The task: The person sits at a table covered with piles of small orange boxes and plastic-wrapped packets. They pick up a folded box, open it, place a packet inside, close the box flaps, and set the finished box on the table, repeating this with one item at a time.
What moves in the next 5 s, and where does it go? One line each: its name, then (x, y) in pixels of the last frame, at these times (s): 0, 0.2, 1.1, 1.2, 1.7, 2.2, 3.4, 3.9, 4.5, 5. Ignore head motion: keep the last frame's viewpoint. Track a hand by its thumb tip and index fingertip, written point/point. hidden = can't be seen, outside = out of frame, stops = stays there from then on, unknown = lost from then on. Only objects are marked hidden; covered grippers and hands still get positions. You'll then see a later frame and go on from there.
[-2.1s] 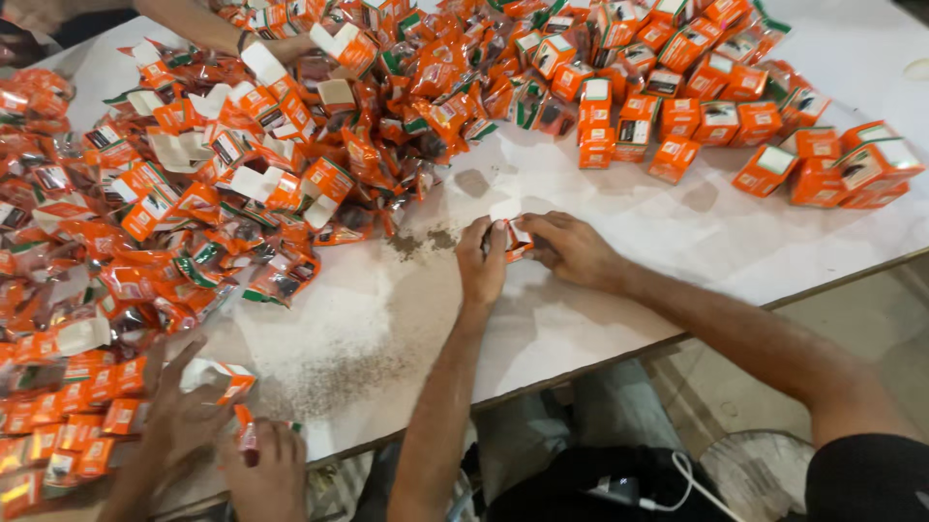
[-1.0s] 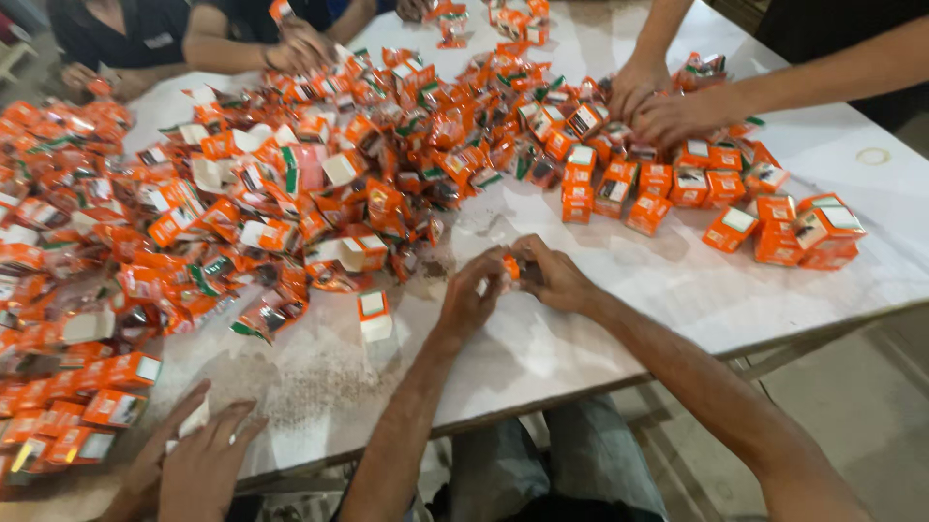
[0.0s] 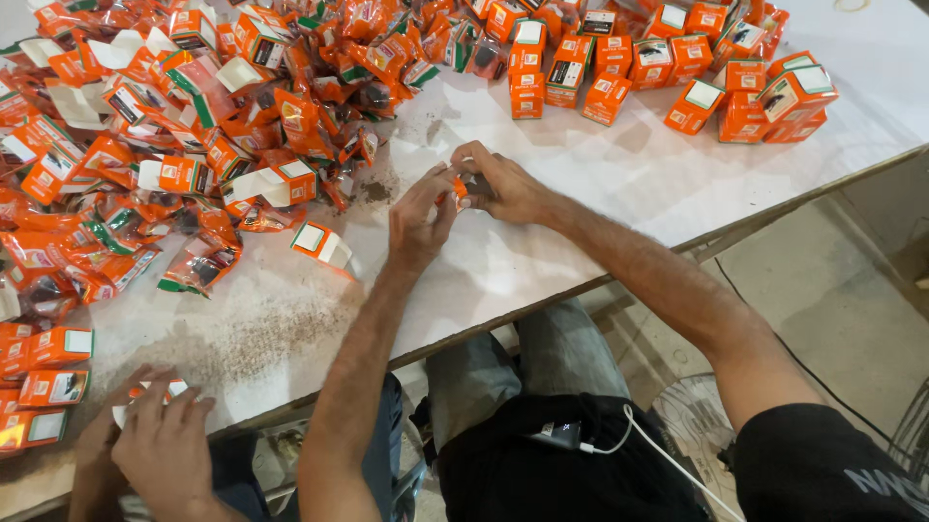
small orange box: (318, 242) (318, 242) (464, 162) (461, 166) (462, 185) (469, 189) (463, 185) (462, 186) hidden hidden
small orange box: (286, 183) (286, 183) (286, 183) (286, 183) (286, 183) (286, 183) (286, 183) (286, 183) (346, 162) (450, 177)
orange plastic-wrapped packet: hidden hidden hidden (365, 110) (408, 177) (458, 178) hidden hidden hidden hidden
left hand: (451, 195)/(449, 187) (458, 208)/(457, 195) (376, 122)/(378, 100) (384, 148)/(364, 94) (419, 190)/(402, 193) (459, 184)/(455, 183) (462, 201)/(457, 180) (460, 203)/(456, 194) (375, 193)/(371, 188) (359, 193)/(348, 157)
right hand: (458, 206)/(457, 161) (459, 209)/(452, 158) (454, 194)/(462, 152) (455, 187)/(468, 142) (458, 218)/(460, 178) (460, 219)/(459, 184) (461, 208)/(473, 166) (461, 210)/(457, 169) (449, 208)/(448, 145) (460, 195)/(453, 147)

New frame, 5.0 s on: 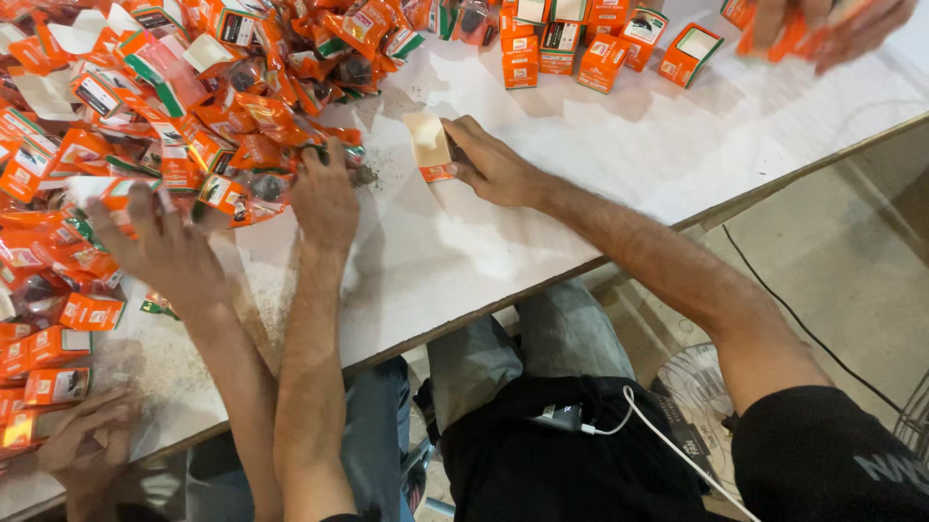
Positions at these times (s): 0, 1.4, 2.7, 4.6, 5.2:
small orange box: hidden hidden hidden (442, 52) (462, 169)
orange plastic-wrapped packet: (337, 148) (427, 152) hidden hidden hidden
left hand: (343, 173)/(329, 135) (425, 152)/(418, 167) (439, 179)/(435, 172) (429, 192)/(405, 151) (373, 198)/(378, 166)
right hand: (449, 171)/(439, 120) (451, 184)/(439, 127) (455, 181)/(442, 137) (437, 96)/(455, 2) (465, 198)/(463, 143)

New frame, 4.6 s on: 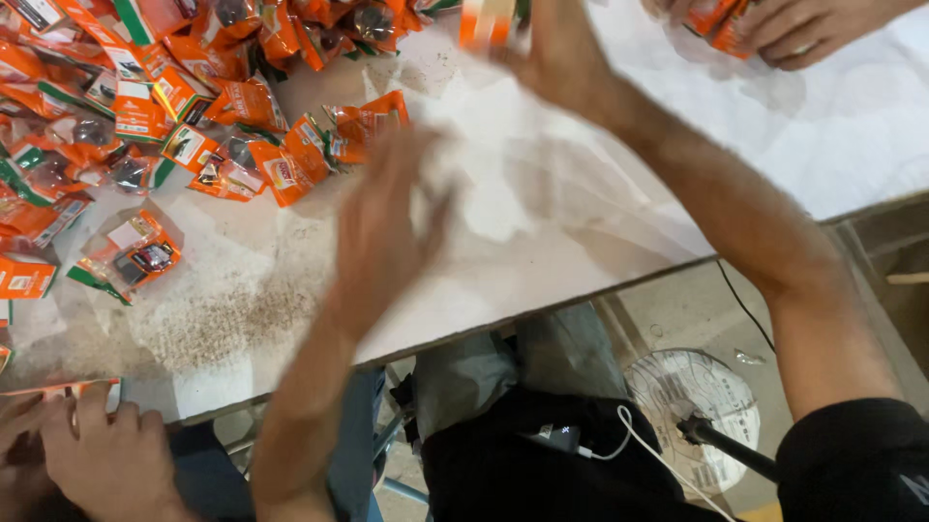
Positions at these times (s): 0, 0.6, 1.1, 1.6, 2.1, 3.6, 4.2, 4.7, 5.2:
small orange box: (489, 23) (488, 164) (489, 165) (491, 170) (500, 171) (475, 173) (478, 158) stops
orange plastic-wrapped packet: (370, 125) (368, 152) (359, 99) (419, 132) (474, 151) (468, 160) (455, 143) (466, 147) (470, 146)
left hand: (463, 197)/(446, 148) (379, 182)/(389, 146) (354, 138)/(357, 88) (412, 137)/(412, 132) (470, 165)/(476, 145) (462, 136)/(456, 149) (463, 144)/(447, 130) (476, 163)/(436, 123) (483, 163)/(482, 162)
right hand: (475, 76)/outside (486, 197)/(492, 134) (485, 198)/(490, 136) (483, 209)/(486, 157) (477, 204)/(481, 155) (486, 194)/(476, 143) (477, 196)/(498, 117) (496, 169)/(496, 129) (500, 177)/(495, 127)

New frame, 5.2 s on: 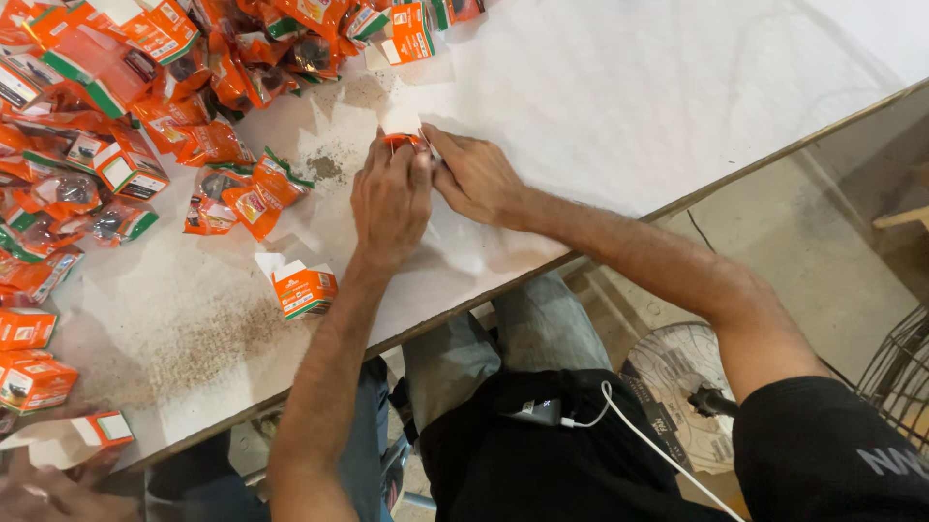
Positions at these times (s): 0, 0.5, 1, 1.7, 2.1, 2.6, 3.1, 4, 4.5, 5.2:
small orange box: (420, 155) (417, 162) (411, 169) (420, 170) (421, 167) (503, 58) (545, 28) stops
small orange box: (303, 289) (303, 289) (303, 289) (303, 289) (303, 289) (285, 274) (443, 159) (442, 170) (427, 174) (429, 175)
orange plastic-wrapped packet: (267, 194) (267, 194) (267, 194) (267, 194) (267, 194) (267, 194) (267, 194) (422, 167) (413, 166) hidden
left hand: (418, 156)/(418, 156) (404, 159)/(395, 132) (400, 152)/(371, 129) (410, 178)/(406, 147) (414, 183)/(412, 168) (320, 259)/(241, 237) (381, 155)/(336, 106) (426, 184)/(417, 158) (404, 164)/(408, 158) (407, 173)/(407, 145)
right hand: (438, 168)/(425, 123) (428, 182)/(420, 133) (434, 190)/(412, 141) (439, 190)/(427, 151) (438, 188)/(427, 148) (464, 143)/(462, 86) (432, 188)/(425, 120) (432, 205)/(427, 158) (431, 196)/(429, 136) (434, 197)/(424, 159)

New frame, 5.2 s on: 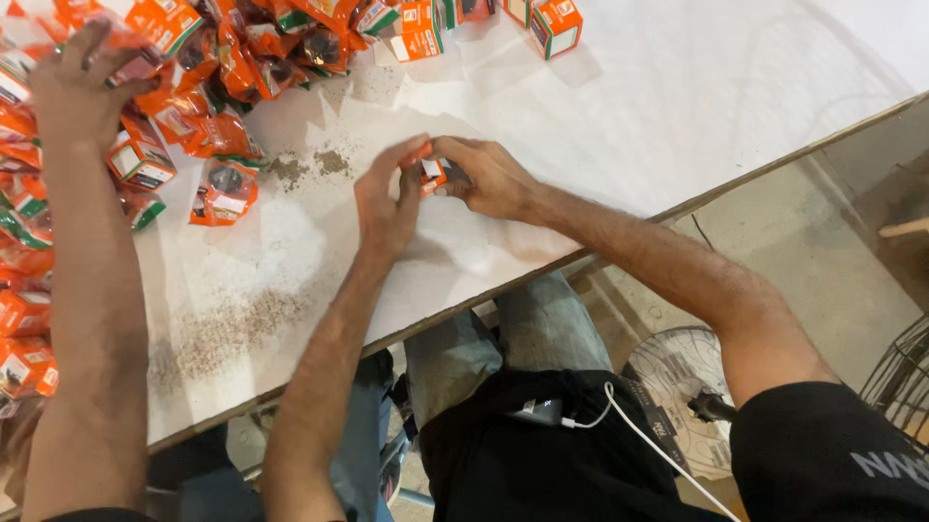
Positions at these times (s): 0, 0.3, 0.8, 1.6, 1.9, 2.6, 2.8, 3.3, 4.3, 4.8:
small orange box: (434, 171) (433, 167) (447, 136) (576, 41) hidden hidden hidden hidden hidden hidden
small orange box: (418, 30) (418, 30) (418, 30) (482, 83) (471, 94) (453, 154) (459, 155) (460, 152) (445, 162) (444, 156)
orange plastic-wrapped packet: hidden hidden hidden hidden (372, 20) (406, 147) (437, 146) (444, 152) hidden hidden
left hand: (412, 169)/(412, 141) (425, 176)/(421, 166) (417, 178)/(419, 165) (449, 94)/(473, 46) (398, 68)/(402, 35) (415, 163)/(393, 129) (446, 165)/(435, 128) (447, 140)/(432, 130) (429, 151)/(428, 128) (441, 174)/(436, 163)
right hand: (438, 194)/(429, 155) (436, 191)/(443, 151) (447, 164)/(431, 110) (476, 112)/(491, 45) (463, 128)/(482, 56) (452, 188)/(446, 140) (455, 187)/(449, 150) (448, 189)/(446, 147) (453, 182)/(449, 147) (444, 184)/(444, 137)

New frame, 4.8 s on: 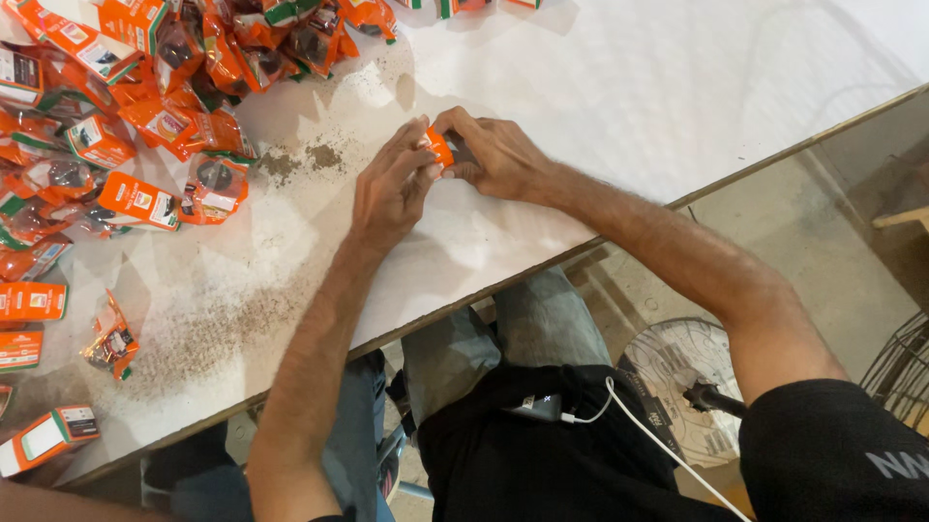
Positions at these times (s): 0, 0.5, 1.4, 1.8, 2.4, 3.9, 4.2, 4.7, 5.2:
small orange box: (438, 148) (509, 10) hidden hidden hidden hidden hidden hidden hidden
small orange box: hidden hidden (420, 144) (422, 145) (435, 148) (422, 160) (425, 161) (435, 156) (532, 13)
orange plastic-wrapped packet: hidden hidden (225, 118) (334, 130) (419, 137) hidden hidden hidden hidden
left hand: (436, 166)/(431, 155) (255, 60)/(215, 20) (260, 161)/(243, 110) (352, 151)/(338, 129) (414, 140)/(405, 121) (390, 155)/(405, 143) (410, 145)/(413, 133) (431, 167)/(428, 155) (157, 141)/(80, 151)
right hand: (439, 177)/(439, 128) (465, 121)/(469, 39) (445, 158)/(428, 103) (446, 159)/(427, 111) (440, 170)/(424, 114) (448, 174)/(420, 139) (447, 176)/(429, 144) (444, 172)/(436, 136) (461, 123)/(468, 66)

